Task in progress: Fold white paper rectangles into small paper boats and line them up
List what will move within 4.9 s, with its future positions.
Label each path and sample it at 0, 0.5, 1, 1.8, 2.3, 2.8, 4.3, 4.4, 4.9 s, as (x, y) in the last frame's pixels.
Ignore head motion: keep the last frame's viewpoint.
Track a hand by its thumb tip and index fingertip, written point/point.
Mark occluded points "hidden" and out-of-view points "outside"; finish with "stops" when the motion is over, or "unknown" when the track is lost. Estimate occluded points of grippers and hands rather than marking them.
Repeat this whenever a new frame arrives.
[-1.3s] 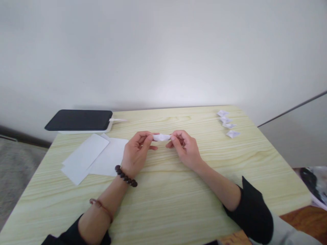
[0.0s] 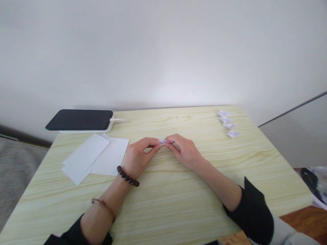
left hand: (161, 146)/(161, 146) (159, 140)/(158, 140) (160, 146)/(163, 143) (161, 147)/(163, 148) (161, 145)/(161, 145) (161, 147)/(161, 146) (160, 144)/(159, 141) (160, 143)/(159, 142) (161, 146)/(162, 147)

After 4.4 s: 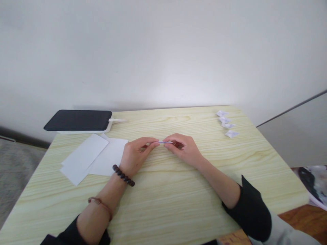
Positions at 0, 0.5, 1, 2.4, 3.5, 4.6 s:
small white paper boat: (163, 142) (162, 146) (163, 139) (164, 147) stops
left hand: (159, 143)/(158, 143) (160, 146)/(161, 147) (157, 142)/(155, 140) (160, 149)/(163, 148) (161, 151)/(163, 151) (161, 151)/(161, 151)

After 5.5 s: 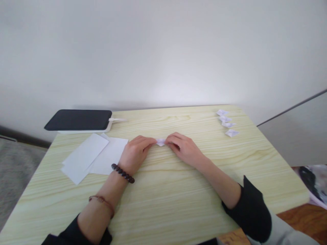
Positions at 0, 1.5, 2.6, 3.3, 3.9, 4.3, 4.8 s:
small white paper boat: (161, 142) (162, 146) (165, 138) (220, 143) (237, 145) stops
white paper rectangle: (86, 158) (86, 158) (86, 158) (86, 158) (86, 158) (86, 158) (90, 149)
left hand: (152, 143)/(158, 143) (161, 148)/(161, 146) (158, 144)/(156, 139) (165, 147)/(164, 135) (165, 146)/(163, 135) (155, 150)/(154, 140) (97, 153)/(82, 146)
right hand: (168, 144)/(164, 145) (164, 148)/(163, 146) (173, 136)/(171, 138) (229, 143)/(224, 142) (245, 142)/(246, 136) (205, 148)/(202, 143) (147, 142)/(144, 140)

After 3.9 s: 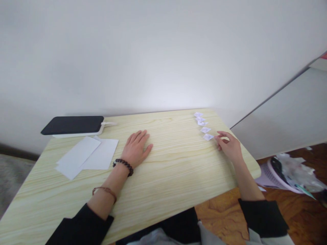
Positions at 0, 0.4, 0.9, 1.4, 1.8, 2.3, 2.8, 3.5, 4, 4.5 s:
white paper rectangle: (79, 157) (79, 157) (83, 151) (83, 154) (78, 156) (83, 158) (79, 159) (72, 161) (33, 174) (84, 149)
white paper rectangle: (102, 154) (102, 154) (102, 154) (105, 160) (105, 160) (103, 159) (105, 161) (109, 165) stops
white paper rectangle: hidden hidden hidden hidden hidden hidden hidden (93, 149) (80, 160) (80, 160)
left hand: (151, 145)/(149, 136) (142, 148)/(141, 140) (90, 155)/(75, 150) (92, 155)/(71, 140) (87, 156)/(70, 139) (81, 169)/(64, 145) unknown
right hand: (214, 136)/(216, 133) (183, 143)/(182, 139) (135, 142)/(133, 141) (137, 140)/(135, 140) (136, 142)/(134, 141) (136, 143)/(134, 143) stops

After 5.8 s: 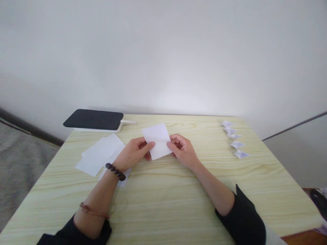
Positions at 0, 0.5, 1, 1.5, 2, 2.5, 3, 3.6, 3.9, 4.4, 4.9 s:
white paper rectangle: (157, 142) (162, 141) (164, 148) (166, 148) (166, 149) (162, 151) (161, 148) stops
white paper rectangle: (123, 178) (119, 162) (115, 163) stops
left hand: (158, 144)/(157, 148) (162, 141)/(161, 144) (163, 146)/(162, 150) (163, 144)/(162, 146) (155, 139)/(156, 143) (157, 136)/(164, 143) (161, 140)/(158, 139) stops
right hand: (166, 144)/(167, 143) (167, 142)/(168, 143) (169, 144)/(170, 145) (173, 143)/(171, 142) (175, 144)/(170, 141) (174, 148)/(166, 147) (172, 141)/(169, 143) stops

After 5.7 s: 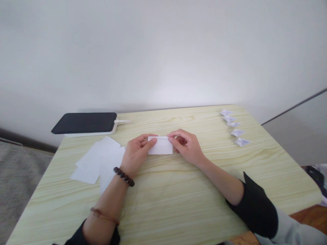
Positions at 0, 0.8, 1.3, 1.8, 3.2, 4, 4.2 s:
white paper rectangle: (161, 146) (163, 149) (165, 151) (159, 147) (165, 148) stops
left hand: (159, 138)/(158, 137) (162, 139)/(161, 141) (165, 142)/(165, 144) (158, 137)/(158, 139) (161, 143)/(161, 143) stops
right hand: (170, 140)/(168, 139) (167, 143)/(167, 142) (167, 144)/(168, 145) stops

